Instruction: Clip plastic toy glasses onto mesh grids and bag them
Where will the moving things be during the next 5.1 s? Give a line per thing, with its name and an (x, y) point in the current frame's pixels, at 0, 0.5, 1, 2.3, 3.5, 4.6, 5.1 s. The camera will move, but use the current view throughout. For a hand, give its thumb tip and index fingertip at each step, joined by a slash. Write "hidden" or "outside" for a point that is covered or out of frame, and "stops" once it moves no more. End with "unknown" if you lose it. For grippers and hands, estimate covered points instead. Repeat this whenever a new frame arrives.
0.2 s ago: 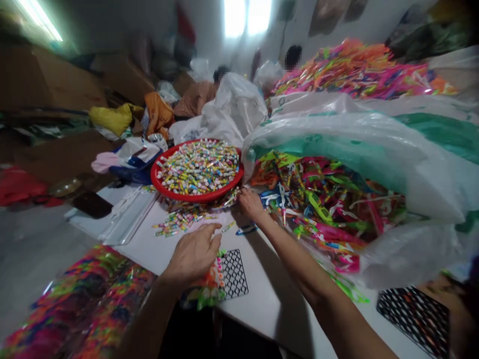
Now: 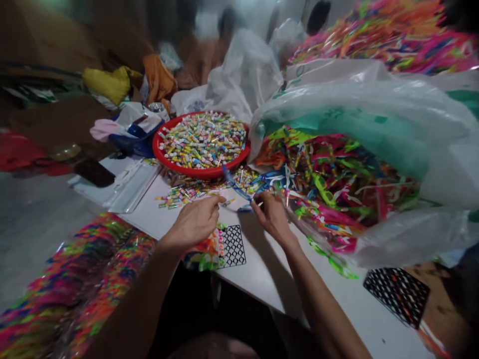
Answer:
blue toy glasses: (237, 186) (235, 235) hidden hidden hidden hidden hidden
blue toy glasses: hidden (261, 199) (258, 196) (262, 219) (233, 247) hidden hidden
blue toy glasses: hidden hidden hidden (265, 193) (265, 193) (265, 249) (223, 237)
left hand: (215, 207)/(224, 199) (222, 204)/(225, 197) (220, 205)/(222, 194) (224, 207)/(225, 201) (225, 205)/(226, 199) stops
right hand: (252, 203)/(251, 198) (229, 237)/(225, 234) (253, 210)/(249, 208) (265, 249)/(264, 246) (234, 243)/(230, 240) (243, 240)/(243, 233) (233, 240)/(229, 236)

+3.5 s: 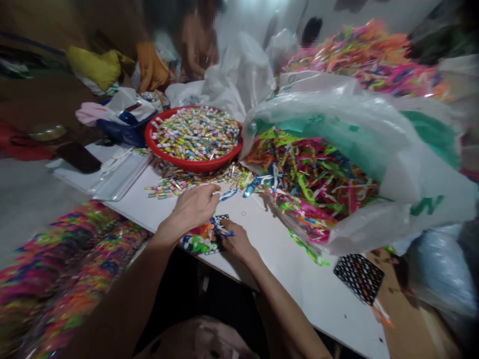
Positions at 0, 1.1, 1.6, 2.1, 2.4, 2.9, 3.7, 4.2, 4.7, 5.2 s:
blue toy glasses: (252, 186) (252, 234) (213, 224) hidden hidden hidden hidden hidden hidden hidden
blue toy glasses: hidden hidden hidden (262, 188) (261, 221) (213, 225) hidden hidden hidden hidden
pink toy glasses: hidden hidden hidden hidden hidden hidden (241, 218) (250, 248) (227, 229) (250, 238)
right hand: (223, 232)/(219, 230) (232, 229)/(232, 223) (222, 230)/(218, 227) (271, 196)/(271, 189) (237, 235)/(236, 232) (223, 241)/(219, 239) (254, 245)/(253, 236) (231, 245)/(229, 243) (222, 243)/(221, 242) (226, 240)/(224, 241)

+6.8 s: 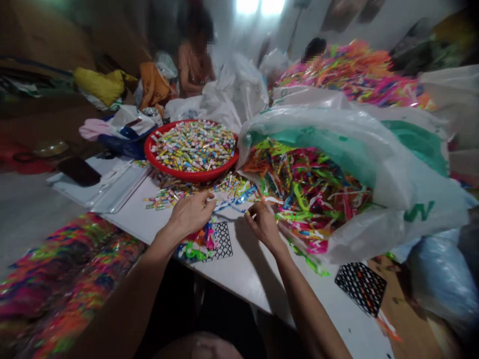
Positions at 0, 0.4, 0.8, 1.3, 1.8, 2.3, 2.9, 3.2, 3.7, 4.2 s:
blue toy glasses: (234, 206) (253, 242) (217, 246) hidden hidden hidden hidden hidden hidden hidden
blue and white toy glasses: (222, 205) (222, 205) (222, 205) (222, 201) (230, 196) hidden hidden hidden hidden hidden
left hand: (214, 198)/(214, 196) (215, 197)/(215, 195) (213, 196)/(213, 194) (220, 203)/(221, 200) (233, 208)/(233, 205) (233, 205)/(231, 202) (231, 198)/(233, 199) (234, 205)/(235, 202) stops
right hand: (247, 214)/(247, 213) (224, 252)/(222, 249) (226, 244)/(222, 243) (232, 201)/(230, 195) (240, 203)/(236, 198) (236, 216)/(231, 207) (246, 205)/(242, 202) (235, 206)/(233, 204) (271, 188)/(273, 186) (266, 206)/(263, 205)

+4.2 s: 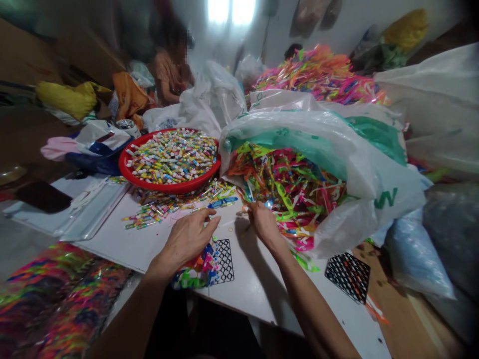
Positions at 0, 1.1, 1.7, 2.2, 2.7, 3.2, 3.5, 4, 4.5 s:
light blue toy glasses: (262, 204) (245, 233) (245, 216) (254, 246) (209, 245) hidden hidden hidden hidden
orange toy glasses: hidden hidden hidden (251, 213) (248, 213) (227, 231) (230, 241) (243, 248) (215, 241)
left hand: (215, 218)/(215, 215) (216, 217)/(216, 216) (213, 217)/(213, 217) (214, 216)/(215, 218) (213, 217)/(211, 211) (210, 218)/(211, 212) (211, 221)/(211, 212) (209, 225)/(211, 211) (210, 215)/(209, 208)
right hand: (251, 212)/(248, 211) (223, 247)/(220, 244) (249, 238)/(252, 226) (225, 246)/(225, 246) (256, 213)/(254, 213) (232, 244)/(235, 250) (246, 263)/(248, 259) (224, 250)/(221, 248) (258, 238)/(251, 231)

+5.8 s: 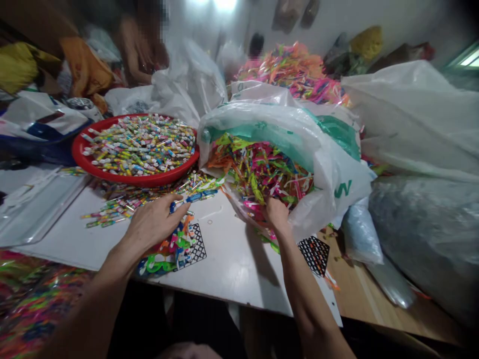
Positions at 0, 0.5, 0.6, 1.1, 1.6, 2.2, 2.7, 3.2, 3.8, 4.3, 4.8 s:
yellow-green toy glasses: (260, 194) (235, 244) (215, 242) (181, 240) hidden hidden hidden hidden hidden hidden hidden
pink toy glasses: hidden hidden hidden (247, 204) (227, 214) (226, 244) (182, 250) hidden hidden hidden hidden
pink toy glasses: hidden hidden hidden hidden hidden hidden hidden (227, 215) (224, 205) (205, 229) (198, 233)
left hand: (187, 203)/(181, 200) (186, 204)/(181, 200) (186, 203)/(181, 200) (183, 203)/(178, 201) (184, 203)/(179, 201) (184, 204)/(179, 200) (183, 202)/(175, 200) (194, 211)/(189, 206) (200, 199)/(193, 189) (208, 208)/(203, 195) (201, 208)/(202, 205)
right hand: (266, 207)/(266, 206) (205, 247)/(202, 246) (199, 251)/(196, 250) (247, 212)/(247, 208) (202, 220)/(200, 219) (207, 252)/(205, 250) (202, 258)/(198, 257) (213, 243)/(211, 244) (220, 229)/(221, 220) (204, 233)/(201, 233) (260, 196)/(255, 199)

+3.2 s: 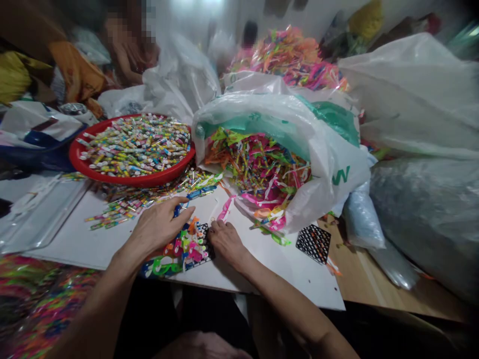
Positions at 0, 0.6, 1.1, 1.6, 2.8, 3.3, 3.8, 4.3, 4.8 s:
pink toy glasses: (225, 208) (221, 198) (205, 223) (198, 227) hidden hidden hidden hidden hidden
orange toy glasses: hidden hidden hidden hidden hidden hidden (238, 159) (216, 214) (205, 225)
left hand: (192, 206)/(188, 202) (197, 193)/(190, 184) (206, 202)/(202, 190) (199, 202)/(200, 200) (196, 202)/(202, 195) (200, 207)/(201, 196) (197, 206)/(200, 197) (194, 208)/(199, 198) (192, 210)/(198, 201)
right hand: (215, 237)/(213, 237) (221, 222)/(221, 214) (205, 227)/(203, 227) (259, 189)/(254, 191) (212, 231)/(207, 232) (237, 184)/(238, 183) (244, 176)/(242, 169) (237, 220)/(236, 219) (215, 233)/(222, 243)

